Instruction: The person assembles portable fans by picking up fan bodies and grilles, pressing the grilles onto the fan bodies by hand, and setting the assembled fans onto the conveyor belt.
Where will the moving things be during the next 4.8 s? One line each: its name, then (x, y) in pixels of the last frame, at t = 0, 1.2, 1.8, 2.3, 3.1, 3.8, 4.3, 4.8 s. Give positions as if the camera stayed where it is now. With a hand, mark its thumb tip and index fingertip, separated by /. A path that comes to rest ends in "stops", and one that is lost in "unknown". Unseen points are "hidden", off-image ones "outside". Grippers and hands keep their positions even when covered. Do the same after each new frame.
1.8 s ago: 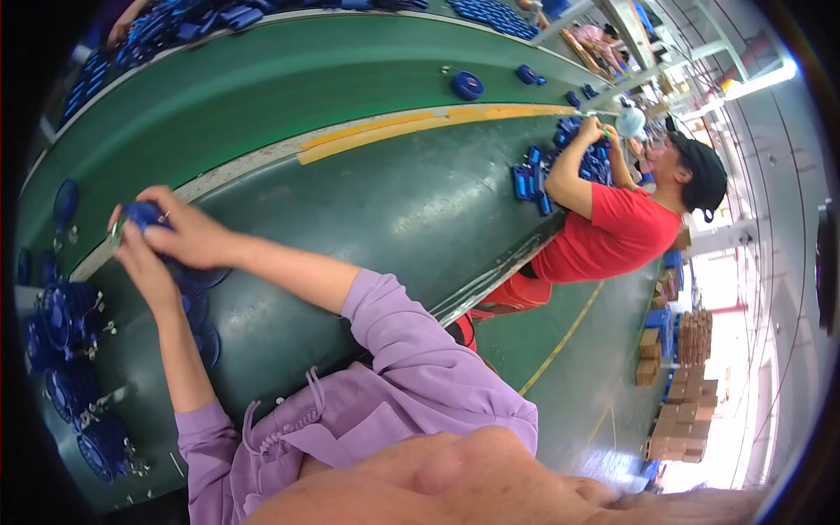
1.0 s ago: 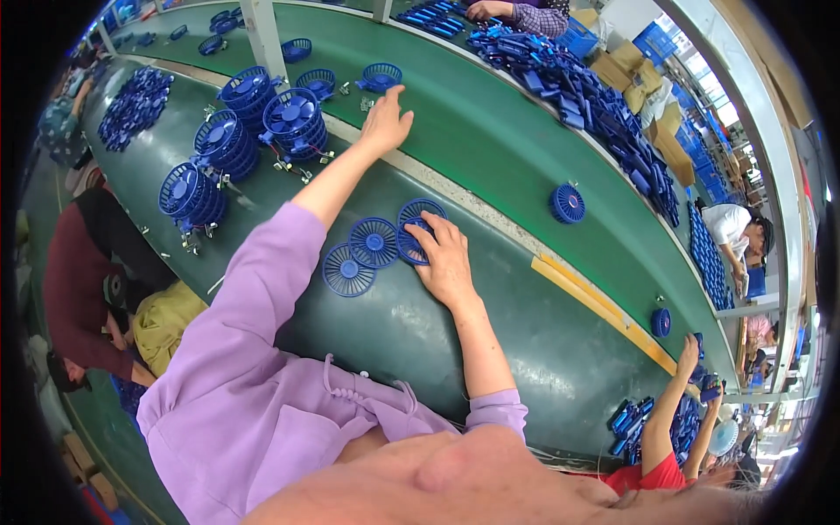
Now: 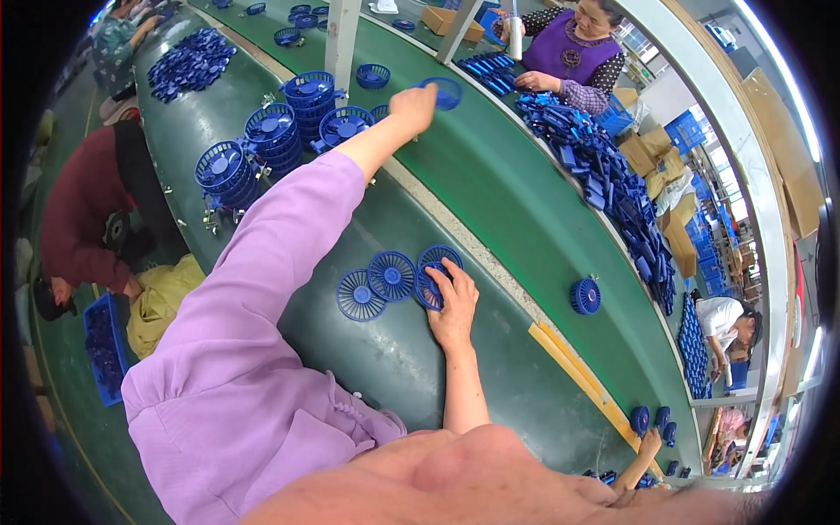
blue fan body: (441, 93) (405, 88) (406, 91) (421, 102) (459, 73) (227, 79) (224, 76) (213, 82)
blue fan body: (381, 115) (381, 115) (410, 99) (422, 109) (453, 82) (228, 86) (225, 82) (214, 88)
blue fan body: (373, 76) (373, 76) (418, 79) (427, 93) (443, 55) (222, 72) (220, 69) (211, 75)
left hand: (430, 104)/(424, 95) (402, 66)/(403, 65) (413, 77)/(395, 78) (408, 103)/(400, 87) (455, 67)/(458, 54) (211, 84)/(207, 88) (219, 80)/(215, 72) (359, 124)/(380, 118)
right hand: (429, 293)/(428, 270) (434, 301)/(434, 277) (429, 301)/(433, 278) (430, 301)/(432, 278) (443, 298)/(444, 278) (442, 297)/(444, 276) (443, 297)/(444, 276) (446, 290)/(447, 269)

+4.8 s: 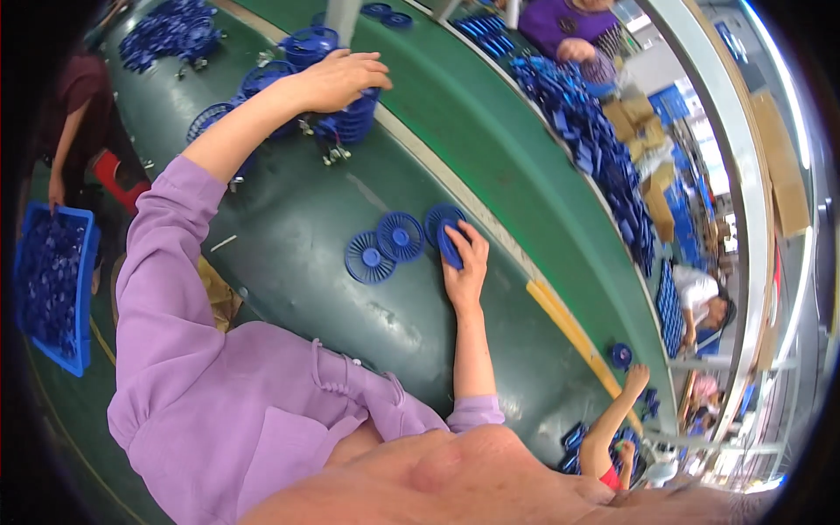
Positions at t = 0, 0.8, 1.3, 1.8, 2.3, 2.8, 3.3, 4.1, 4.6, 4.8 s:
round blue fan grille: (451, 244) (533, 214) (474, 189) (496, 161) (523, 202) (563, 252) stops
blue fan body with blades: (352, 100) (485, 189) (461, 191) (482, 164) (514, 204) (561, 252) stops
round blue fan grille: (444, 223) (444, 223) (444, 223) (444, 223) (444, 223) (447, 231) (464, 201) (492, 194) (482, 165) (481, 173)
blue fan body with blades: hidden (353, 103) (353, 103) (353, 103) (353, 103) (353, 103) (342, 102) (479, 179) (472, 164) (473, 174)
left hand: (360, 83)/(383, 78) (459, 178)/(464, 166) (467, 163)/(481, 180) (473, 177)/(473, 153) (485, 197)/(484, 163) (389, 107)/(413, 92) (337, 74)/(341, 62) (448, 147)/(472, 154) (463, 163)/(470, 147) (468, 161)/(478, 159)
right hand: (446, 250)/(449, 230) (482, 195)/(517, 176) (454, 200)/(485, 169) (485, 196)/(488, 165) (509, 203)/(529, 192) (431, 255)/(441, 217) (447, 202)/(444, 193) (475, 185)/(502, 163) (466, 184)/(475, 158) (461, 193)/(490, 162)

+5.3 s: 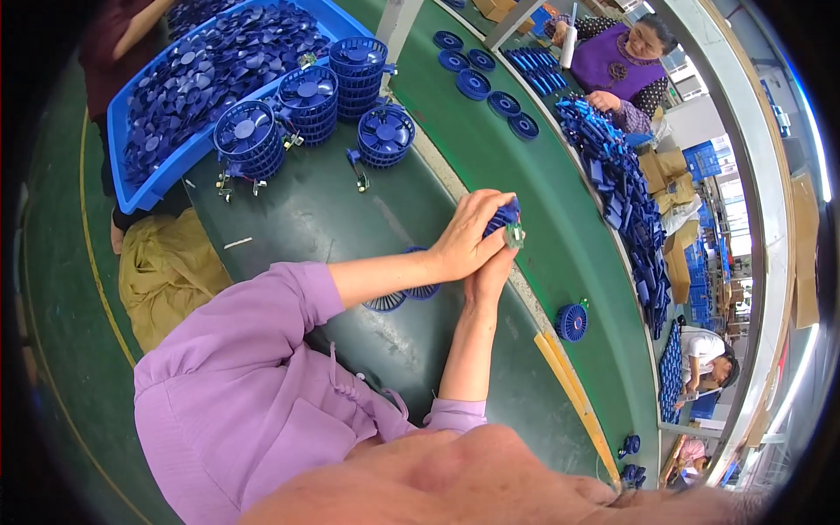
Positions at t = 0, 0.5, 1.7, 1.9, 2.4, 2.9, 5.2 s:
round blue fan grille: (505, 219) (574, 295) (574, 295) (574, 295) (574, 295) (574, 295) hidden
blue fan body with blades: (499, 219) (570, 295) (570, 295) (570, 295) (570, 295) (570, 295) hidden
round blue fan grille: (419, 276) (419, 276) (493, 218) (495, 212) (495, 204) (578, 239) (578, 239)
blue fan body with blades: (386, 133) (390, 132) (482, 218) (487, 211) (484, 208) (576, 247) (576, 247)
left hand: (501, 232)/(507, 195) (385, 119)/(395, 92) (487, 184)/(506, 194) (494, 189)/(508, 192) (482, 198)/(485, 184) (469, 215)/(474, 212) (451, 162)/(463, 163)
right hand: (515, 231)/(503, 207) (474, 269)/(498, 240) (486, 224)/(513, 193) (478, 233)/(514, 191) (493, 211)/(511, 191) (548, 204)/(575, 186) (517, 296)/(500, 283)

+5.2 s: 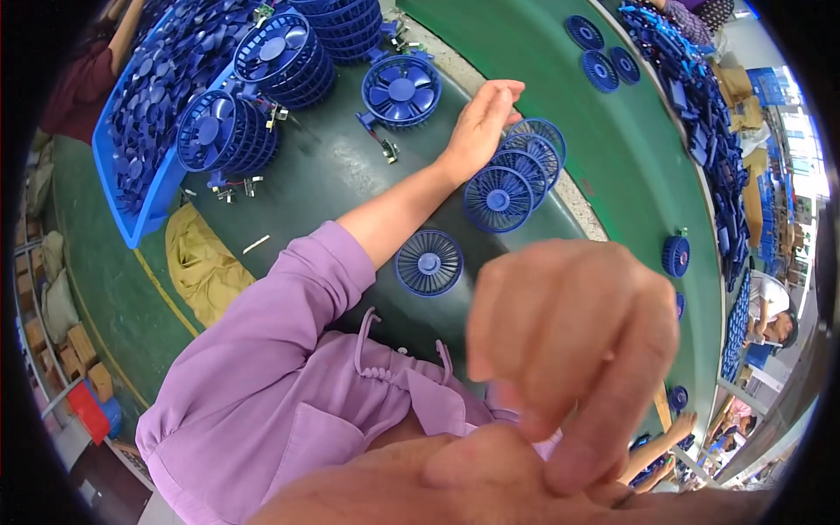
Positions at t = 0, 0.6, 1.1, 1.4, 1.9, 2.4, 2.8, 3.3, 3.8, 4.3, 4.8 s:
round blue fan grille: (584, 33) (584, 33) (584, 33) (584, 33) (584, 33) (584, 33) (584, 33) (584, 33) (584, 33) (651, 139) (577, 193)
round blue fan grille: (600, 71) (600, 71) (600, 71) (600, 71) (600, 71) (600, 71) (600, 71) (600, 71) (600, 71) (654, 179) (577, 243)
round blue fan grille: (623, 64) (623, 64) (623, 64) (623, 64) (623, 64) (623, 64) (623, 64) (623, 64) (623, 64) (672, 160) (592, 221)
left hand: (502, 90)/(518, 88) (519, 111)/(523, 94) (519, 113)/(524, 94) (517, 116)/(524, 101) (519, 117)/(527, 102) (512, 115)/(520, 96) (519, 118)/(527, 103) (523, 124)/(532, 107) (511, 114)/(520, 98) (534, 148)/(543, 131) (543, 168)/(550, 157)
right hand: (583, 487)/(559, 489) (695, 399)/(689, 376) (738, 401)/(726, 410) (699, 410)/(692, 424) (718, 438)/(711, 434) (766, 359)/(759, 366) (773, 359)/(768, 391) (723, 429)/(708, 441) (757, 240)/(749, 218) (652, 147)/(664, 145) (596, 219)/(590, 206)

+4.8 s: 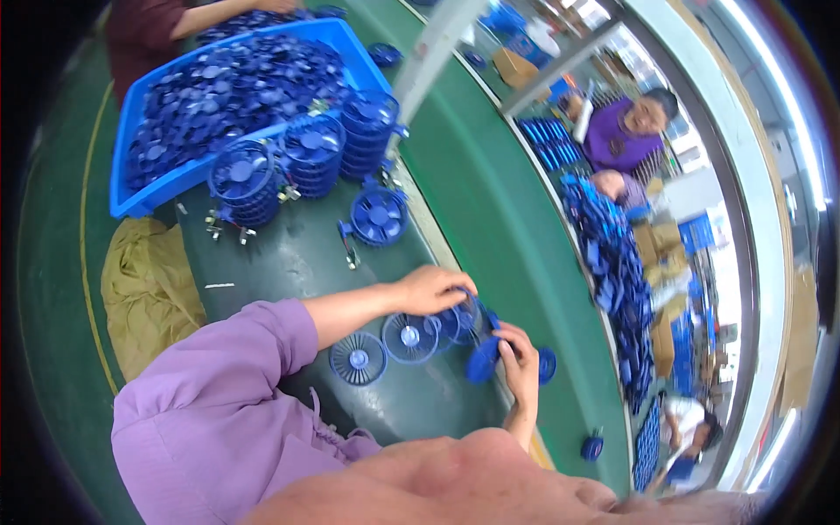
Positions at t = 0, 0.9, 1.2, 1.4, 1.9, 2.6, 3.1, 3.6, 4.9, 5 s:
blue fan body with blades: (378, 215) (378, 215) (383, 218) (393, 225) (469, 307) (475, 294) (577, 436) stops
blue fan body with blades: hidden hidden hidden hidden (376, 225) (376, 225) (376, 225) (379, 228) (451, 295) (448, 295)
round blue fan grille: (409, 336) (409, 336) (409, 336) (409, 336) (409, 336) (409, 336) (409, 336) (401, 320) (446, 280) (444, 280)
round blue fan grille: (487, 322) (528, 352) (491, 335) (475, 320) (482, 318) (486, 297) (580, 436) stops
round blue fan grille: (482, 361) (396, 406) stops
round blue fan grille: (496, 343) (470, 388) stops
left hand: (462, 299)/(469, 293) (431, 226)/(447, 215) (374, 193)/(379, 188) (402, 192)/(396, 186) (471, 254)/(489, 275) (472, 277)/(483, 250) (409, 175)/(415, 163) (380, 205)/(378, 196) outside outside
right hand: (500, 345)/(497, 334) (549, 343)/(540, 320) (504, 325)/(504, 289) (479, 307)/(494, 279) (482, 304)/(509, 280) (472, 302)/(491, 270) (501, 319)/(526, 306) (419, 324)/(430, 310) (434, 305)/(473, 276) (430, 303)/(468, 273)

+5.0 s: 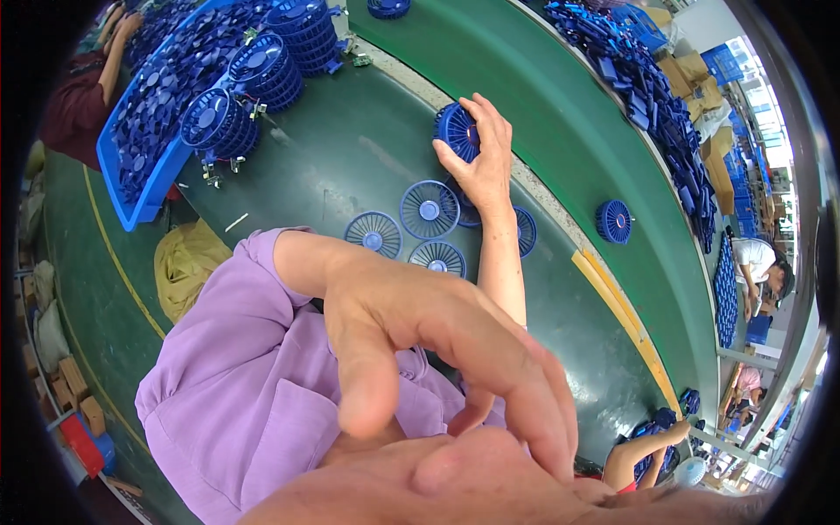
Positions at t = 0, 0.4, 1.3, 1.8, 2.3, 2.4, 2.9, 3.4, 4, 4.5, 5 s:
blue fan body with blades: (451, 133) (456, 132) (461, 127) (464, 123) (443, 115) (444, 119) (473, 129) (559, 163) (554, 160) (554, 163) (547, 158)
round blue fan grille: (459, 134) (464, 132) (473, 130) (479, 128) (467, 119) (470, 125) (499, 132) (561, 157) (556, 151) (558, 155) (551, 152)
left hand: (273, 410)/(556, 451) (482, 380)/(502, 363) (483, 149)/(494, 154) (417, 87)/(438, 75) (434, 115)/(441, 85) (452, 136)/(438, 83) (468, 149)/(466, 84) (536, 230)/(578, 242) (556, 268)/(625, 298) (533, 162)/(537, 170) (512, 135)/(559, 175)
right hand: (437, 148)/(463, 105) (439, 147)/(463, 105) (438, 150)/(459, 109) (439, 142)/(476, 95) (439, 137)/(462, 92) (472, 129)/(455, 93) (519, 113)/(480, 90) (596, 168)/(566, 134) (594, 163)/(561, 133) stops

